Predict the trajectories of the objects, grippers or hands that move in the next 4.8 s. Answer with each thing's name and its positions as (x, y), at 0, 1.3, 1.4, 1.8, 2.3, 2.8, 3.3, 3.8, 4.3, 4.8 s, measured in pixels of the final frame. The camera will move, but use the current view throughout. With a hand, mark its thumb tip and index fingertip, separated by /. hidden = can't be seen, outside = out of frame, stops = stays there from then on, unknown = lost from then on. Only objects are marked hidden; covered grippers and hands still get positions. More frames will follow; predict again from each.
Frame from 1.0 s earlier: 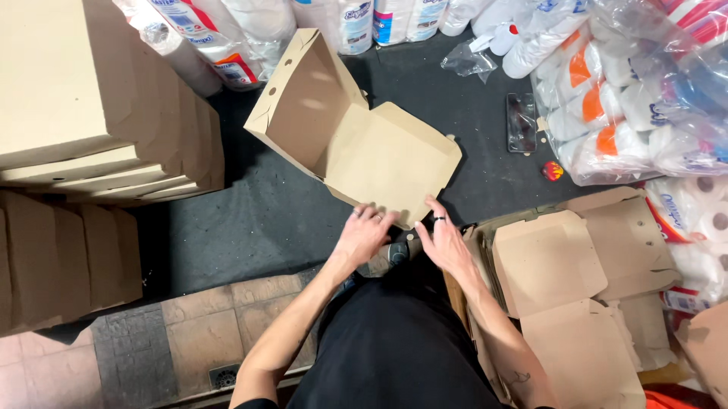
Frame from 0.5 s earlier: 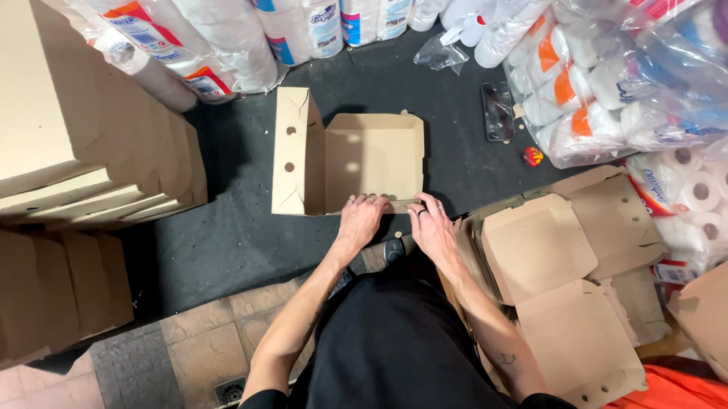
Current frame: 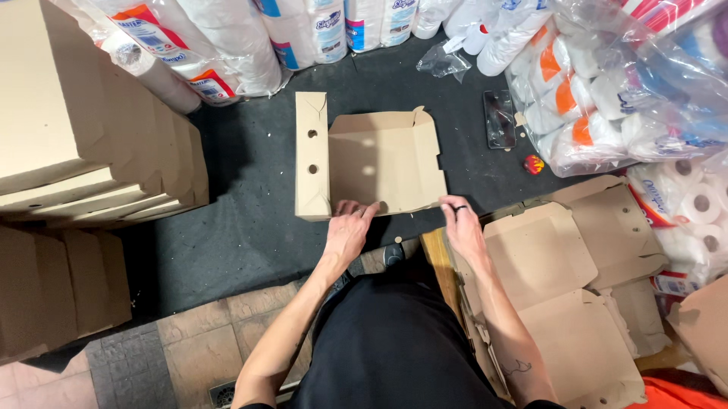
brown cardboard clamshell box: (355, 159) (337, 174) (337, 173) (343, 175) (345, 164) (319, 146) (313, 131) stops
left hand: (363, 224)/(375, 207) (311, 230)/(315, 227) (311, 230)/(315, 227) (273, 249)/(279, 240) (293, 271)/(303, 275) (361, 235)/(356, 233) (363, 221)/(366, 218) (350, 231)/(353, 231) (298, 254)/(309, 245) (301, 250)/(305, 249)
right hand: (446, 205)/(441, 202) (325, 227)/(331, 228) (327, 225)/(335, 228) (388, 209)/(406, 202) (431, 165)/(461, 148) (342, 187)/(334, 176) (374, 223)/(370, 220) (379, 226)/(375, 216) (336, 242)/(335, 235) (325, 240)/(327, 239)

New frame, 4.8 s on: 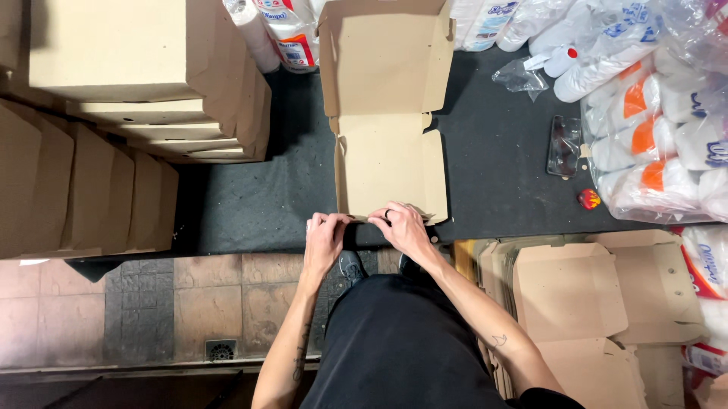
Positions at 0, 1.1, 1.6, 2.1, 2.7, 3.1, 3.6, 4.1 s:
brown cardboard clamshell box: (383, 116) (381, 116) (380, 118) (379, 119) (421, 177) (495, 221) (586, 354) (586, 352)
left hand: (343, 224)/(347, 223) (341, 231)/(348, 230) (343, 229)/(350, 228) (317, 227)/(316, 223) (352, 180)/(347, 182) (441, 231)/(436, 230) (478, 271)/(487, 270) (447, 255)/(449, 254)
right hand: (370, 220)/(371, 218) (366, 222)/(371, 225) (366, 220)/(369, 224) (374, 242)/(384, 243) (528, 275)/(532, 270) (512, 289)/(515, 294) outside (558, 397)/(535, 392)

